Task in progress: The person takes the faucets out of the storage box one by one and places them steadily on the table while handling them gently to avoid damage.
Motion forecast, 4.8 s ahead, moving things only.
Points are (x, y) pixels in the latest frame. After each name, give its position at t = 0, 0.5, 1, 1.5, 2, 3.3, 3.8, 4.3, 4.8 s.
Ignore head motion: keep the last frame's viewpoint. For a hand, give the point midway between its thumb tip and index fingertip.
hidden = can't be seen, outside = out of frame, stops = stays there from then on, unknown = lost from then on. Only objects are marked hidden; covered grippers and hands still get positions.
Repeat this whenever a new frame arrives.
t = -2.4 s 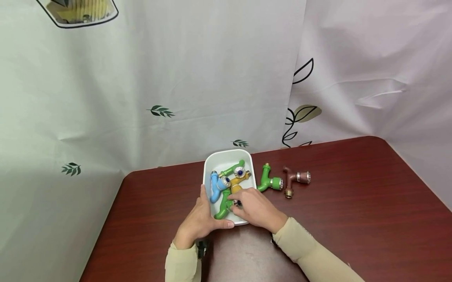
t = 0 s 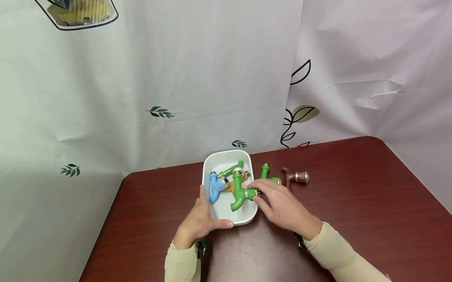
green plastic faucet: (241, 194) (250, 192) (264, 191) (277, 189) (293, 187) (318, 188) stops
right hand: (248, 195) (258, 193) (273, 192) (286, 191) (303, 189) (329, 190) stops

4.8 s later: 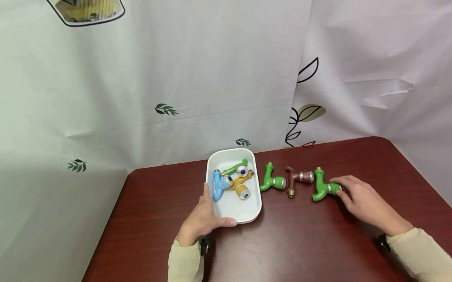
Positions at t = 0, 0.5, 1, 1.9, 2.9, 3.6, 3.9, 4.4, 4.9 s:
right hand: (335, 188) (335, 187) (335, 187) (334, 182) (306, 184) (282, 183) (273, 182) (260, 184) (251, 184)

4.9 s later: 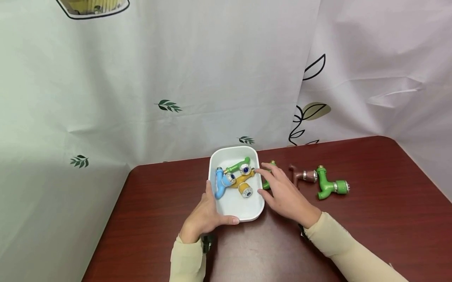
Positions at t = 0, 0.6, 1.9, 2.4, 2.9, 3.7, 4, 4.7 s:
blue plastic faucet: (222, 182) (222, 182) (222, 182) (222, 182) (222, 186) (223, 195) stops
right hand: (255, 182) (243, 183) (226, 188) (225, 190) (225, 190) (222, 196) stops

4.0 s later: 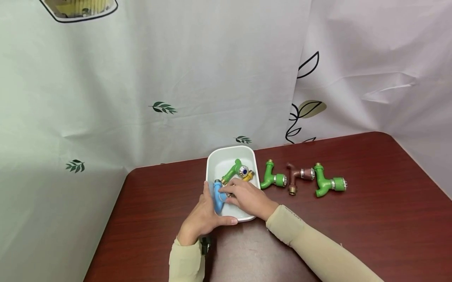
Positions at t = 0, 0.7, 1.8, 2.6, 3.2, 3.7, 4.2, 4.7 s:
blue plastic faucet: (220, 197) (220, 196) (225, 192) (231, 189) (235, 191) (240, 193) (248, 195) (258, 197)
right hand: (218, 199) (219, 196) (226, 193) (233, 190) (239, 193) (245, 194) (255, 198) (266, 201)

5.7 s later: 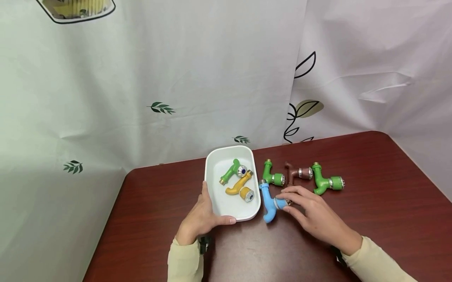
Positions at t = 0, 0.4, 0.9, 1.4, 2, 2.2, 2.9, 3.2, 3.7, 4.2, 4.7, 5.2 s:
blue plastic faucet: (270, 204) (270, 207) (270, 210) stops
right hand: (279, 206) (278, 209) (277, 212) (277, 212) (278, 215) (278, 215) (280, 217) (280, 216) (279, 213) (281, 206) (277, 197) (270, 193)

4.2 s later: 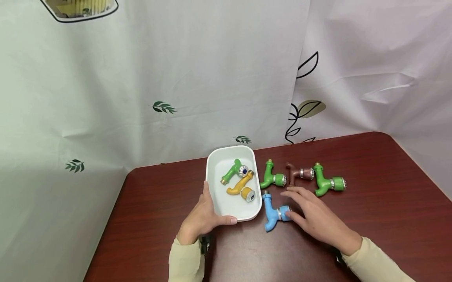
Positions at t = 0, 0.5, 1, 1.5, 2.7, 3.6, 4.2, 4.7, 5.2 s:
right hand: (282, 206) (279, 198) (272, 193) (264, 187) (240, 177) (235, 177) (233, 178) (232, 179) (232, 183)

